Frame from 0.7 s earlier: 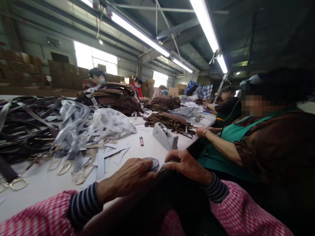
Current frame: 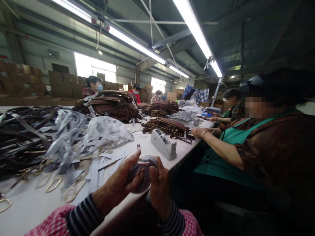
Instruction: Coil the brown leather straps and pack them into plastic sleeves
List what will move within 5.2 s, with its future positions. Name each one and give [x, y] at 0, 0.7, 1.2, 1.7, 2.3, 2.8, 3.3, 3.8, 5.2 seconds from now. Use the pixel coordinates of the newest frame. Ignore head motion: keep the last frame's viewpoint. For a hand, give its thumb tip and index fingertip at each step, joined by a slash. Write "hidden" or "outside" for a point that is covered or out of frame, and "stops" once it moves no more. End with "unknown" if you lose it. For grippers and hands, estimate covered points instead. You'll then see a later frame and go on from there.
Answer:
brown strap in translucent sleeve: [143, 172] [131, 168] [132, 177] [136, 174] [138, 170] [136, 168] [136, 170] [142, 180] [125, 156]
white paper strip: hidden hidden hidden hidden hidden hidden [109, 162] [106, 163] [137, 168]
left hand: [140, 150]/[135, 174] [131, 147]/[133, 160] [135, 178]/[136, 176] [129, 180]/[134, 182] [133, 173]/[134, 177] [139, 176]/[135, 180] [141, 178]/[137, 176] [142, 188]/[145, 177] [126, 148]/[127, 153]
right hand: [151, 166]/[145, 168] [133, 168]/[138, 171] [132, 189]/[136, 174] [144, 177]/[139, 171] [144, 172]/[139, 170] [143, 161]/[141, 155] [139, 178]/[139, 175] [115, 161]/[112, 160] [135, 167]/[132, 166]

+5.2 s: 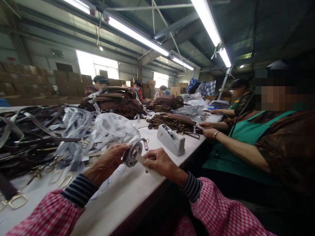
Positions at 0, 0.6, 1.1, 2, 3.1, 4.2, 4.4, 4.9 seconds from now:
brown strap in translucent sleeve: [133, 153] [132, 154] [134, 155] [146, 157] [144, 165] [140, 157] [136, 160] [137, 153]
white paper strip: [147, 165] [148, 163] [142, 155] [148, 160] [144, 164] [141, 157] [138, 155] [139, 151]
left hand: [133, 145]/[135, 150] [134, 146]/[135, 152] [137, 149]/[135, 154] [150, 161]/[145, 165] [152, 170]/[146, 163] [143, 159]/[138, 163] [142, 154]/[138, 160] [141, 150]/[136, 158]
right hand: [144, 164]/[140, 164] [144, 161]/[139, 161] [138, 156]/[142, 152] [155, 168]/[149, 169] [149, 170]/[149, 169] [150, 161]/[145, 160] [144, 158]/[138, 154] [149, 158]/[143, 143]

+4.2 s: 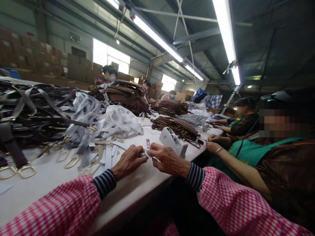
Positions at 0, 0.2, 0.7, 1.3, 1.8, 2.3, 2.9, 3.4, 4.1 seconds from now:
brown strap in translucent sleeve: [145, 154] [142, 156] [144, 149] [148, 152] [144, 146] [145, 147] [147, 147] [145, 154] [144, 160]
white paper strip: [147, 153] [146, 151] [147, 148] [148, 152] [145, 146] [148, 144] [148, 145] [148, 147] [150, 152]
piece of clear tape: hidden hidden hidden hidden [187, 145] [187, 156] [151, 147] hidden hidden
left hand: [148, 156]/[143, 159] [149, 151]/[143, 156] [149, 147]/[142, 154] [149, 153]/[144, 157] [146, 146]/[141, 153] [148, 142]/[145, 150] [150, 147]/[145, 153] [151, 144]/[146, 152] [148, 150]/[146, 155]
right hand: [154, 159]/[149, 158] [150, 156]/[144, 150] [154, 156]/[151, 141] [185, 143]/[185, 145] [188, 145]/[189, 147] [184, 154]/[189, 157] [150, 147]/[154, 153] [151, 146]/[153, 156] [149, 152]/[151, 150]

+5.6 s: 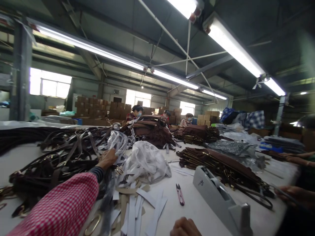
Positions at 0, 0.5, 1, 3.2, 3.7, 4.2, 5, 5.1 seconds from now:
brown strap in translucent sleeve: [109, 176] [108, 177] [143, 206] outside outside outside outside outside

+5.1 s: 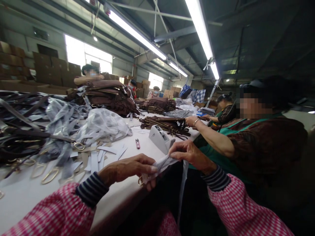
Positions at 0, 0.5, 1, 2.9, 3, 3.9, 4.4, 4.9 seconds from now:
brown strap in translucent sleeve: [164, 163] [166, 157] [174, 154] [169, 166] [168, 151] [156, 150] [169, 157] [149, 145]
left hand: [157, 169]/[158, 177] [160, 161]/[155, 168] [169, 165]/[170, 173] [171, 163]/[166, 174] [167, 144]/[165, 158] [161, 150]/[160, 151] [167, 157]/[162, 170] [153, 135]/[155, 138]
right hand: [172, 155]/[171, 157] [173, 162]/[170, 159] [178, 143]/[174, 144] unknown

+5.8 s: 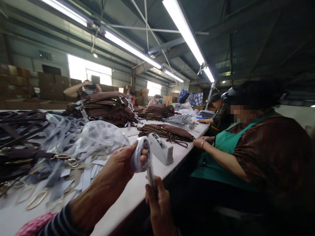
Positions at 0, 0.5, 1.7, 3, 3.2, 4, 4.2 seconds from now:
brown strap in translucent sleeve: [142, 155] [141, 153] [124, 162] [136, 186] [134, 187] [132, 178] [131, 181]
left hand: [142, 143]/[147, 148] [145, 163]/[145, 166] [114, 142]/[119, 162] [127, 193]/[128, 193] [125, 195]/[125, 197] [128, 188]/[136, 182] [126, 189]/[132, 187]

